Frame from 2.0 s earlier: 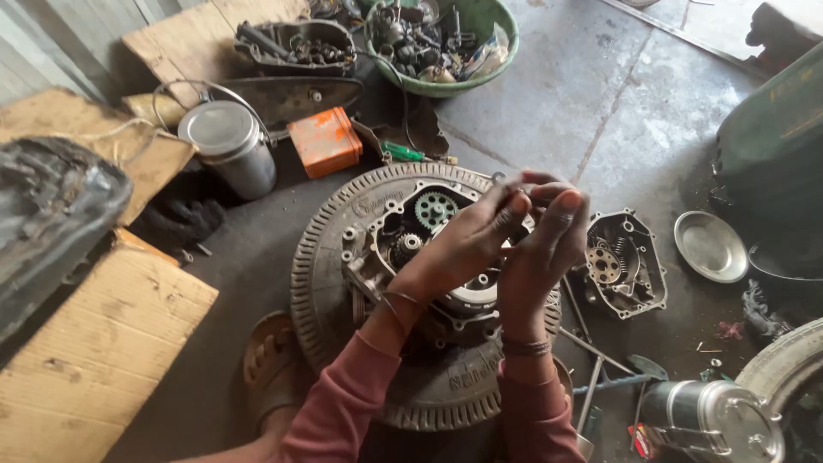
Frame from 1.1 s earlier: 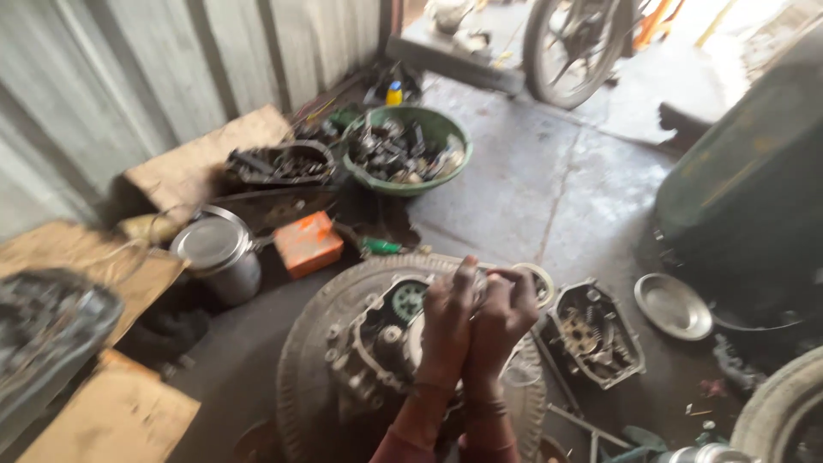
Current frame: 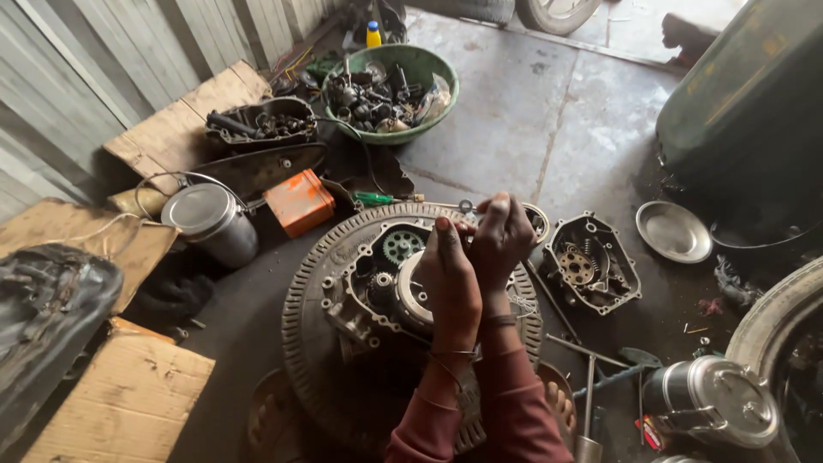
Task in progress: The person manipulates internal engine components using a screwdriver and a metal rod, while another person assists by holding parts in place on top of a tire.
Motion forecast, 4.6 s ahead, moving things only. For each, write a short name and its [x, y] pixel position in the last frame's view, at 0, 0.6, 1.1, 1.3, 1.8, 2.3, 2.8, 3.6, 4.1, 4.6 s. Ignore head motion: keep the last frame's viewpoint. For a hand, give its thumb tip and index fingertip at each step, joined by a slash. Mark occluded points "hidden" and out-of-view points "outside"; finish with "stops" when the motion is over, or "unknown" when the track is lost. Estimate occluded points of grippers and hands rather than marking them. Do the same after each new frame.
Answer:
red-handled pliers: [468, 229] [454, 223] [451, 225] [466, 235] [466, 233] [455, 233] [457, 231] [456, 222] [453, 262] [454, 247]
blue T-handle wrench: [610, 379] [610, 379] [610, 379] [610, 379] [638, 374] [629, 298] [699, 211] [594, 299] hidden hidden
left hand: [441, 222]/[474, 233] [449, 233]/[455, 217] [464, 235]/[463, 232] [455, 242]/[457, 242] [460, 246]/[460, 243] [453, 244]/[454, 246] [455, 242]/[458, 246] [451, 240]/[453, 241] [448, 225]/[451, 229] [443, 232]/[446, 238]
right hand: [507, 198]/[484, 212] [470, 165]/[451, 199] [459, 163]/[428, 188] [533, 211]/[512, 195] [614, 363]/[636, 373] [628, 296]/[652, 291] [729, 152]/[766, 138] [608, 336]/[595, 343] outside outside

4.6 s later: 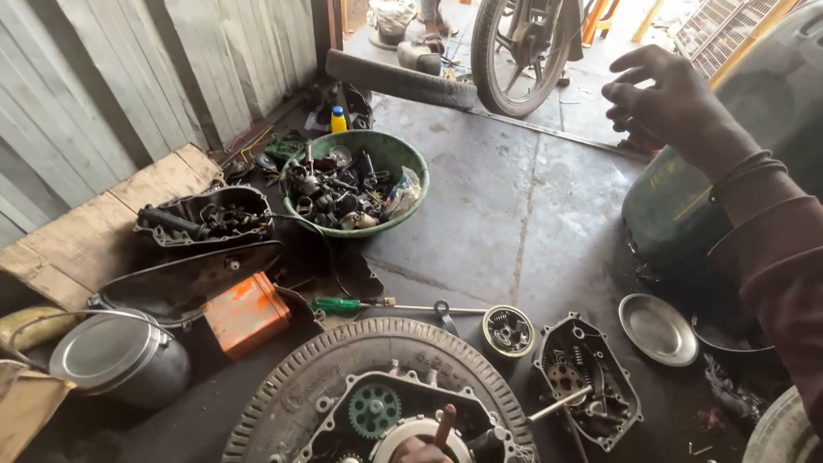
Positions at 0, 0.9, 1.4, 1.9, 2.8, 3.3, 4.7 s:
red-handled pliers: [444, 431] [437, 408] [434, 416] [445, 443] [460, 450] outside [443, 459]
left hand: [429, 412]/[433, 413] [423, 419]/[430, 425] [424, 443]/[427, 435] outside/[426, 419] outside/[456, 408] outside/[428, 439] outside/[442, 439]
right hand: [611, 90]/[616, 71] [541, 236]/[533, 229] outside/[414, 378] outside/[438, 392] outside/[462, 405] outside/[410, 438] outside/[432, 457]

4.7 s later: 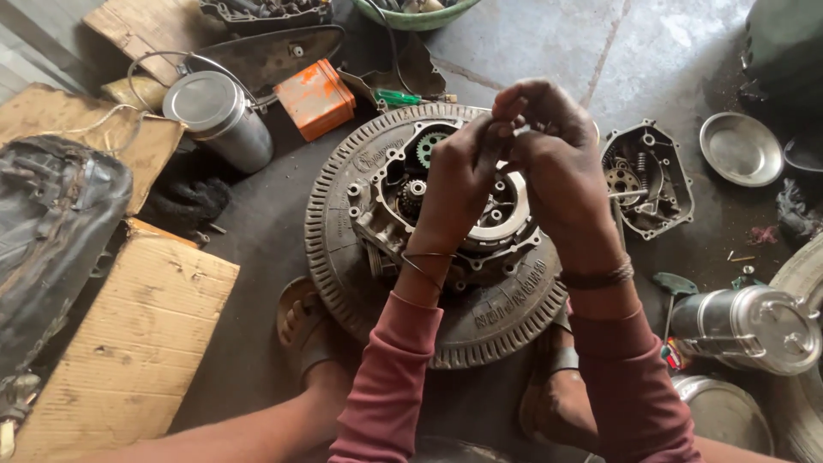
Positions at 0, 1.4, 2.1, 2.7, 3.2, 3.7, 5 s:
red-handled pliers: [511, 122] [493, 160] [504, 166] [514, 171] [515, 158] [519, 158] [565, 113]
left hand: [504, 126]/[509, 123] [509, 175]/[490, 161] [505, 182]/[491, 172] [488, 200]/[469, 188] [502, 194]/[485, 145] [497, 191]/[516, 155] [511, 162]/[518, 154]
right hand: [519, 146]/[504, 104] [540, 63]/[512, 117] [475, 124]/[540, 85] [489, 164]/[532, 125] [508, 180]/[507, 121] [508, 153]/[525, 109] [650, 74]/[624, 47]

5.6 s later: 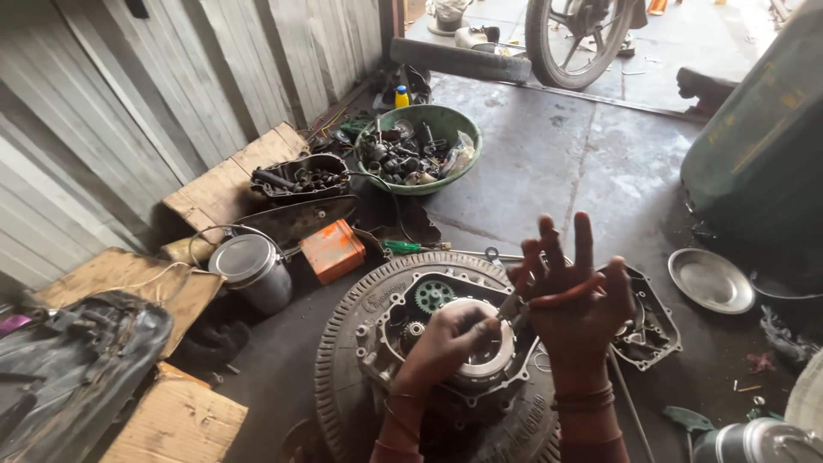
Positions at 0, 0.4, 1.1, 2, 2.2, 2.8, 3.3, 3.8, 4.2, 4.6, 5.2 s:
red-handled pliers: [534, 293] [535, 297] [532, 307] [484, 314] [484, 314] [470, 303] [478, 309] [486, 313] [476, 308] [481, 323] [477, 312]
left hand: [496, 323]/[496, 334] [504, 331]/[491, 337] [467, 312]/[478, 302] [473, 322]/[478, 297] [473, 323]/[476, 295] [472, 304]/[475, 289] [471, 310]/[471, 297] [474, 311]/[472, 291] [475, 322]/[472, 310] [472, 316]/[472, 306] [478, 320]/[477, 302]
right hand: [623, 262]/[581, 217] [623, 258]/[579, 227] [624, 257]/[571, 257] [516, 250]/[498, 279] [510, 255]/[494, 282] [519, 254]/[495, 277] [510, 269]/[481, 261] [535, 259]/[477, 280] [520, 251]/[483, 286] [520, 264]/[493, 306] [507, 258]/[481, 272]

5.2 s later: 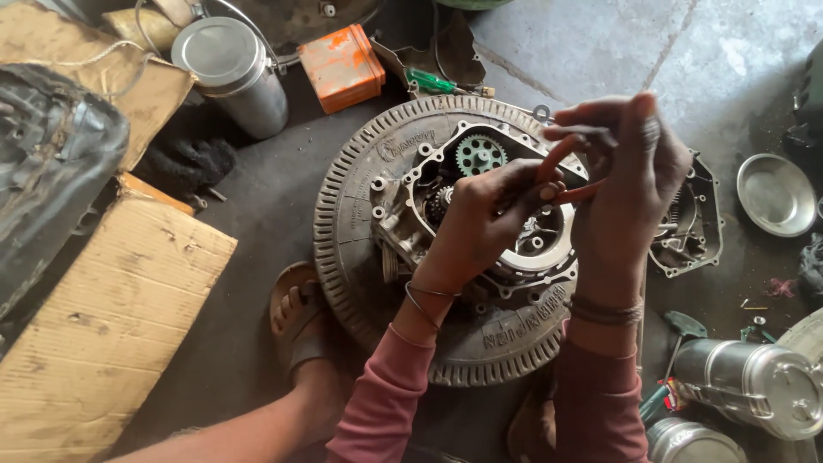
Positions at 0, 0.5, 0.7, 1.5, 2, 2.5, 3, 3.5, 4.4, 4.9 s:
red-handled pliers: [556, 180] [540, 159] [538, 149] hidden hidden hidden [555, 151] [575, 142] [513, 163] [484, 172]
left hand: [548, 190]/[552, 166] [543, 183]/[544, 158] [546, 165]/[544, 157] [611, 118]/[624, 137] [584, 127]/[602, 157] [610, 152]/[607, 176] [561, 114]/[607, 110] [577, 112]/[610, 141] [515, 123]/[529, 137] [413, 158]/[468, 159]
right hand: [652, 112]/[586, 125] [659, 89]/[582, 130] [643, 82]/[577, 146] [660, 109]/[621, 128] [630, 78]/[585, 109] [605, 92]/[601, 101] [619, 86]/[650, 27] [579, 156]/[615, 132] [562, 184]/[558, 153] [672, 250]/[645, 193]

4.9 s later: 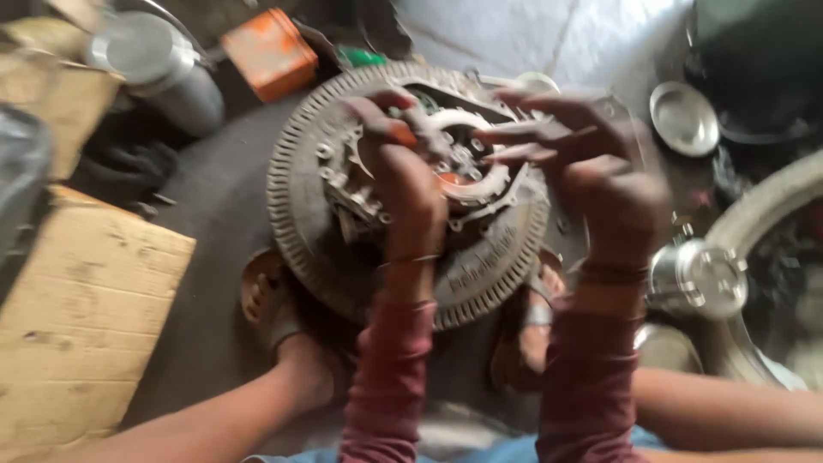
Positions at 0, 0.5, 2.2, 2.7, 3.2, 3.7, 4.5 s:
red-handled pliers: [427, 148] [541, 285] [458, 339] stops
large steel socket: hidden [598, 350] hidden hidden [286, 238] [316, 214] [273, 234]
left hand: [353, 123]/[402, 120] [568, 226]/[581, 232] unknown
right hand: [561, 147]/[535, 109] [589, 280]/[595, 284] unknown

